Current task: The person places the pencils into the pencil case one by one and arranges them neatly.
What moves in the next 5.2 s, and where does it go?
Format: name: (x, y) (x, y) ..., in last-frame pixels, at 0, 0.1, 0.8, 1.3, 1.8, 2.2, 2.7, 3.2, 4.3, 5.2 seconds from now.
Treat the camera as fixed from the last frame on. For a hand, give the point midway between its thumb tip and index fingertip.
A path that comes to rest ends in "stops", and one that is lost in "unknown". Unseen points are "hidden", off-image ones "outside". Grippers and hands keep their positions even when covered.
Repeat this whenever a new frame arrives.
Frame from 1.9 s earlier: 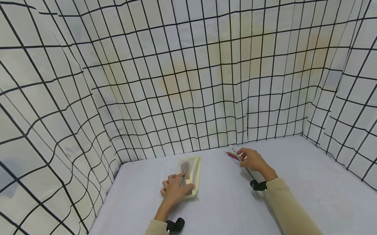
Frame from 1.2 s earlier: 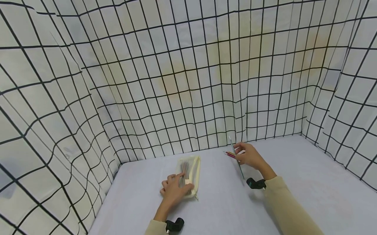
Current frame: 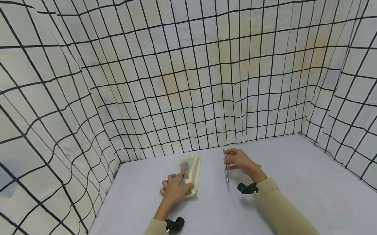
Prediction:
blue-green pencil: (226, 165) (225, 166) (217, 171) (211, 177) (207, 182) (204, 181) (199, 178) (197, 176) hidden hidden
right hand: (217, 156) (216, 157) (208, 164) (202, 170) (198, 174) (195, 173) (191, 168) (190, 167) (187, 171) (202, 165)

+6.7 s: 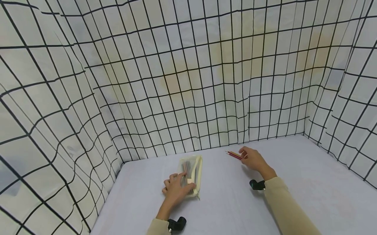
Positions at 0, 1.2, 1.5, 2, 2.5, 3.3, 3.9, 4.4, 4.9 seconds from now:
magenta pencil: (238, 158) (244, 164) (246, 165) (246, 165) (245, 165) (243, 163) (239, 163) (235, 165) (231, 167)
right hand: (233, 156) (234, 163) (234, 163) (232, 161) (231, 160) (229, 157) (226, 156) (222, 157) (217, 160)

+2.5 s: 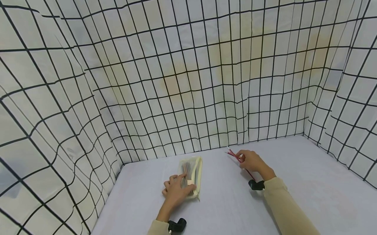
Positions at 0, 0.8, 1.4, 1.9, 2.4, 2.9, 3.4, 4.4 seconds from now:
magenta pencil: (243, 164) (240, 163) (236, 163) (232, 165) (228, 167) (224, 169) (221, 172) (209, 181)
right hand: (230, 161) (229, 158) (226, 157) (221, 158) (217, 161) (214, 163) (209, 164) (200, 174)

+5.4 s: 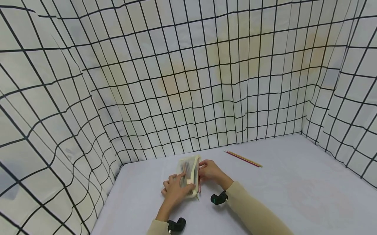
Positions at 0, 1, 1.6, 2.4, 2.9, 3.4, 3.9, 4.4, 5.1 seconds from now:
right hand: (191, 169) (188, 170) (187, 173) (203, 164) (222, 155) (232, 156) (234, 157) (234, 161) (232, 163)

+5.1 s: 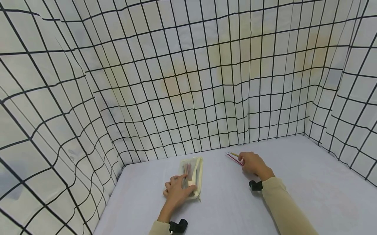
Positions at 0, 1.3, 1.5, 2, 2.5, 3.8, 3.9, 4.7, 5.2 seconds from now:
red pencil: (242, 164) (236, 160) (235, 160) (233, 161) (231, 162) (220, 168) (218, 169) (211, 177) (206, 182)
right hand: (234, 164) (227, 159) (226, 158) (223, 157) (222, 157) (211, 162) (210, 163) (204, 173) (198, 176)

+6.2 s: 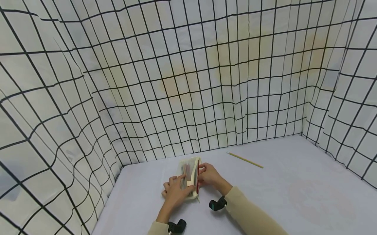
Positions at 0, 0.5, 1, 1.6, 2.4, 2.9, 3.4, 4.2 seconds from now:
right hand: (190, 172) (189, 172) (187, 175) (193, 173) (220, 158) (231, 157) (236, 157) (238, 160)

